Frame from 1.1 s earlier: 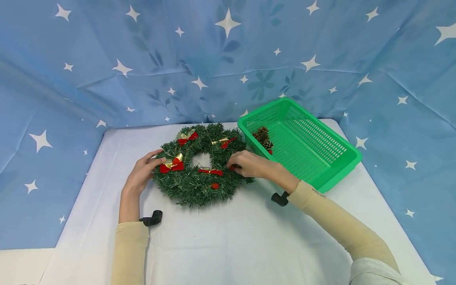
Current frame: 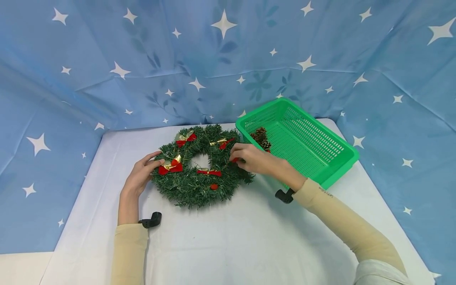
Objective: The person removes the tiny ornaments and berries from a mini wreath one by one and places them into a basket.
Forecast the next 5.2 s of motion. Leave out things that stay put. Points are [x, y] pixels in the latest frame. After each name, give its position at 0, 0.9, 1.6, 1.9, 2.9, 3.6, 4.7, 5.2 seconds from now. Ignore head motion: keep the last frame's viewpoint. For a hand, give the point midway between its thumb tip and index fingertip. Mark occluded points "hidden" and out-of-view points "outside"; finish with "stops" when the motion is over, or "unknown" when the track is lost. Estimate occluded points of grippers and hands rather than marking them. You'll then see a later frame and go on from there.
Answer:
small red berry: [235, 161] [251, 146] [266, 139] [269, 140] [274, 144] hidden [273, 149] [273, 149]
right hand: [237, 162] [252, 149] [267, 142] [272, 141] [277, 145] [277, 147] [275, 141] [266, 143]

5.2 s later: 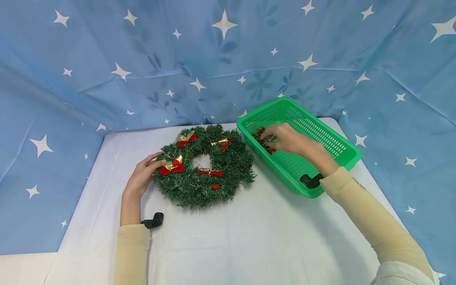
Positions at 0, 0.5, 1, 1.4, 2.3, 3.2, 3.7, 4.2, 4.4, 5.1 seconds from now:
right hand: [267, 143] [258, 147] [248, 156] [238, 163] [222, 182] [216, 190] [215, 188] [218, 184] [221, 183] [233, 176]

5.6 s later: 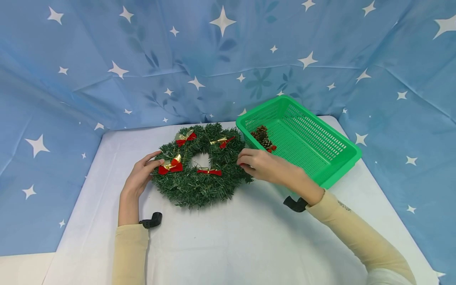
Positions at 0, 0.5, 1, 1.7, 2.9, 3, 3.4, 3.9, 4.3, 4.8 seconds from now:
small red berry: hidden [255, 157] [268, 146] [277, 144] hidden hidden hidden [280, 155] stops
right hand: [244, 169] [255, 161] [269, 149] [280, 145] [280, 152] [280, 153] [281, 152] [280, 149] [279, 145] [275, 141]

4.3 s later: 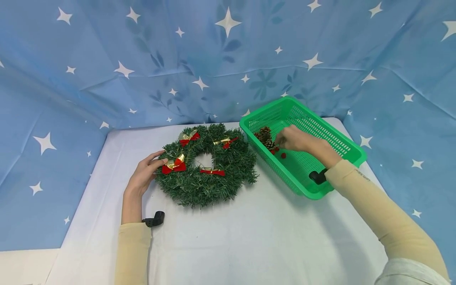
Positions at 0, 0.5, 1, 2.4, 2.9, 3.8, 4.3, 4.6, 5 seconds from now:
right hand: [282, 146] [278, 142] [271, 139] [241, 140] [232, 142] [218, 145] [212, 147] [207, 149] [201, 151]

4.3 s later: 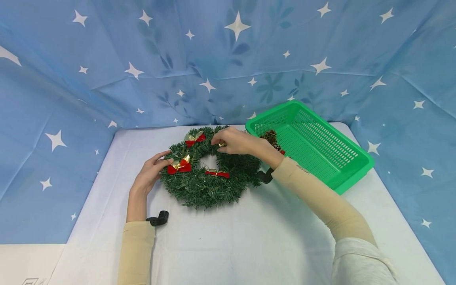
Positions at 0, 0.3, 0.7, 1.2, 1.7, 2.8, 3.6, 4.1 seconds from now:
small red berry: hidden hidden hidden hidden hidden [183, 160] [187, 158] [195, 155]
right hand: [218, 149] [213, 150] [207, 152] [198, 155] [189, 158] [182, 164] [188, 162] [196, 160]

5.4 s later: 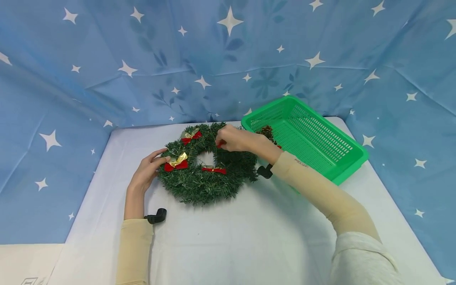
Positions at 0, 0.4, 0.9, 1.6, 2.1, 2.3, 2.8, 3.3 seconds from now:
small red berry: [221, 145] [230, 141] [244, 136] [264, 132] [276, 136] [280, 138] [281, 145] [280, 148]
right hand: [222, 147] [230, 142] [245, 139] [264, 135] [276, 140] [280, 141] [284, 147] [285, 150]

